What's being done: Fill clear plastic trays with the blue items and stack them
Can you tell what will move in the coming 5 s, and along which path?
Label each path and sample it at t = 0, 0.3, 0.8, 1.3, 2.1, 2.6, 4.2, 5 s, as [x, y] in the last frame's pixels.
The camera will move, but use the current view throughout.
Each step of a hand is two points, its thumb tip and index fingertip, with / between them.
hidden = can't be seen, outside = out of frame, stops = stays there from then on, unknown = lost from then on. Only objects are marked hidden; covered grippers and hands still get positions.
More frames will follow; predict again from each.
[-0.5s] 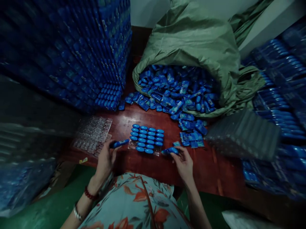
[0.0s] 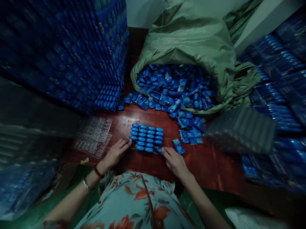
clear plastic tray: [146, 139] [146, 139] [146, 139] [146, 139] [146, 139] [146, 139] [144, 136] [100, 93]
blue packet: [178, 146] [178, 146] [178, 146] [178, 149] [163, 162] [159, 158] hidden hidden
blue packet: [121, 106] [121, 106] [121, 106] [121, 106] [119, 107] [119, 122] hidden hidden
left hand: [125, 147]/[134, 142] [129, 149]/[136, 147] [127, 135]/[132, 130] [132, 117]/[134, 112] [130, 109]/[124, 105] [121, 123]/[120, 119] [138, 130]/[131, 120] unknown
right hand: [167, 154]/[159, 149] [166, 155]/[157, 151] [171, 150]/[171, 143] [176, 151]/[180, 146] [169, 164]/[166, 159] [163, 162]/[154, 157] [146, 139]/[149, 128] [114, 73]/[114, 73]

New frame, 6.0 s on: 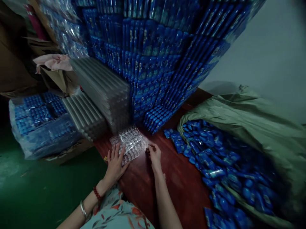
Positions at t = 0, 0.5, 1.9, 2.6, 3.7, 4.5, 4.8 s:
clear plastic tray: [129, 145] [132, 143] [169, 196] stops
blue packet: hidden hidden hidden [175, 160] [170, 171] stops
blue packet: hidden hidden [194, 173] [189, 172] [188, 191] stops
left hand: [128, 160]/[126, 146] [132, 158]/[126, 143] [173, 163]/[175, 153] [174, 162]/[177, 159] [166, 171]/[167, 166] [164, 184]/[170, 173] [162, 172]/[171, 172]

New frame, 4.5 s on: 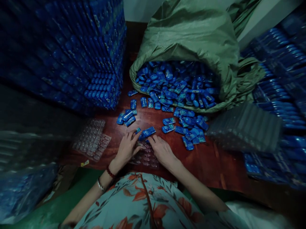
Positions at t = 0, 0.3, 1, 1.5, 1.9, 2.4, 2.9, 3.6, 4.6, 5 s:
clear plastic tray: [143, 155] [143, 155] [143, 155] [143, 155] [143, 155] [143, 155] [143, 155] [153, 148] [140, 150] [140, 150]
blue packet: [137, 132] [139, 132] [139, 138] [143, 135] [137, 138] stops
blue packet: [149, 132] [149, 132] [149, 132] [149, 132] [150, 130] [128, 139] [141, 142] [136, 142] stops
blue packet: [168, 128] [168, 128] [168, 128] [168, 128] [167, 130] [166, 150] [154, 145] [145, 145] stops
blue packet: [169, 121] [169, 121] [169, 121] [169, 121] [169, 121] [169, 121] [169, 121] [169, 121] [125, 146] [131, 145]
blue packet: [181, 130] [181, 130] [181, 130] [181, 130] [181, 130] [181, 130] [181, 130] [183, 133] [150, 155] [145, 150]
left hand: [142, 144]/[143, 132] [137, 136]/[144, 131] [136, 144]/[142, 141] [141, 138]/[146, 135] [150, 130]/[146, 126] [128, 138]/[129, 134] [138, 147]/[144, 143] [158, 127]/[160, 124] [123, 149]/[124, 144] [128, 150]/[135, 145]
right hand: [155, 144]/[149, 140] [155, 143]/[148, 139] [151, 142]/[147, 138] [150, 140]/[147, 134] [171, 133]/[164, 126] [167, 149]/[166, 142] [159, 149]/[152, 145] [186, 137]/[181, 128] [156, 159]/[151, 153] [147, 154]/[141, 149]

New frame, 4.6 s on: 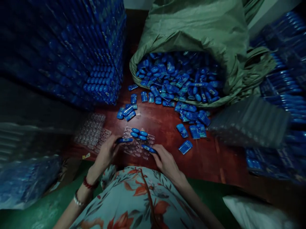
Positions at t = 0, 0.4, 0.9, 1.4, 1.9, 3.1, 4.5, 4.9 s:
blue packet: [125, 140] [131, 139] [137, 140] [137, 138] [138, 135] stops
blue packet: [149, 149] [144, 144] [143, 142] [144, 141] [147, 137] stops
blue packet: [121, 114] [121, 114] [121, 114] [121, 114] [121, 114] [134, 143] [138, 139] [138, 139]
blue packet: hidden hidden hidden hidden hidden [120, 113] [121, 112] [126, 117]
blue packet: [182, 130] [182, 130] [182, 130] [182, 130] [182, 130] [182, 130] [182, 128] [176, 132]
left hand: [122, 143]/[124, 138] [127, 144]/[134, 140] [135, 144]/[140, 141] [136, 143]/[142, 138] [130, 118]/[128, 111] [130, 147]/[137, 143] [125, 122]/[124, 115] [126, 121]/[123, 116]
right hand: [155, 153]/[150, 147] [147, 148]/[141, 143] [147, 146]/[142, 142] [150, 144]/[143, 137] [158, 128]/[155, 125] [155, 148]/[152, 143] [179, 132]/[180, 125] [172, 133]/[174, 126]

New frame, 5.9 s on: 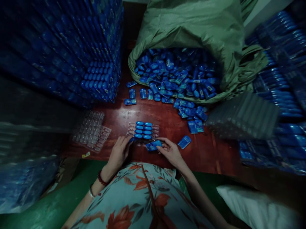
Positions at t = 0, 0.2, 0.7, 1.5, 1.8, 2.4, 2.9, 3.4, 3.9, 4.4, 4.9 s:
blue packet: [131, 141] [136, 141] [136, 140] [137, 138] [137, 138] [136, 138] [138, 139] [141, 136] [139, 134] stops
blue packet: [154, 146] [169, 156] [167, 151] [155, 156] [154, 157] [155, 142] [149, 141] [146, 137] [147, 134] stops
blue packet: [130, 102] [130, 102] [130, 102] [130, 102] [130, 102] [130, 102] [130, 102] [130, 102] [130, 102] [126, 109] [131, 139]
blue packet: [184, 142] [184, 142] [184, 142] [184, 142] [184, 142] [184, 142] [184, 142] [184, 142] [181, 141] [169, 146] [161, 145]
left hand: [130, 143]/[135, 137] [132, 143]/[139, 138] [134, 142]/[138, 138] [152, 155]/[152, 153] [149, 160]/[150, 156] [135, 143]/[132, 137] [132, 143]/[139, 138] [136, 139]/[141, 135] [127, 112]/[125, 107] [124, 112]/[125, 109] [129, 141]/[129, 136]
right hand: [157, 146]/[157, 140] [169, 155]/[171, 150] [170, 154]/[170, 147] [159, 154]/[160, 150] [157, 155]/[158, 152] [158, 146]/[157, 141] [156, 146]/[148, 140] [150, 140]/[143, 134] [176, 140]/[184, 135] [169, 141]/[169, 135] [163, 144]/[166, 144]

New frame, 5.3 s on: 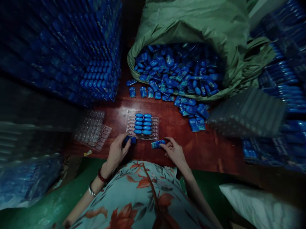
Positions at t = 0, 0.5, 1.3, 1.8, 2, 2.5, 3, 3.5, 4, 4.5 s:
clear plastic tray: [142, 127] [142, 127] [142, 127] [142, 126] [143, 123] [141, 119] stops
blue packet: [131, 140] [132, 140] [137, 137] [142, 136] [141, 134] [140, 130] [139, 129] stops
blue packet: [158, 144] [154, 147] [152, 144] [144, 145] [146, 146] [149, 145] [145, 129] [146, 127] stops
left hand: [130, 139]/[130, 135] [128, 144]/[130, 137] [133, 140]/[139, 138] [138, 139]/[141, 138] [138, 137]/[142, 132] [136, 131]/[141, 128] unknown
right hand: [161, 143]/[163, 140] [154, 147]/[158, 143] [158, 142]/[160, 138] [145, 144]/[154, 132] [146, 145]/[153, 132] [146, 147]/[147, 142] [151, 132]/[143, 128] [160, 126]/[155, 118] [165, 106]/[167, 102] [152, 92]/[144, 87]

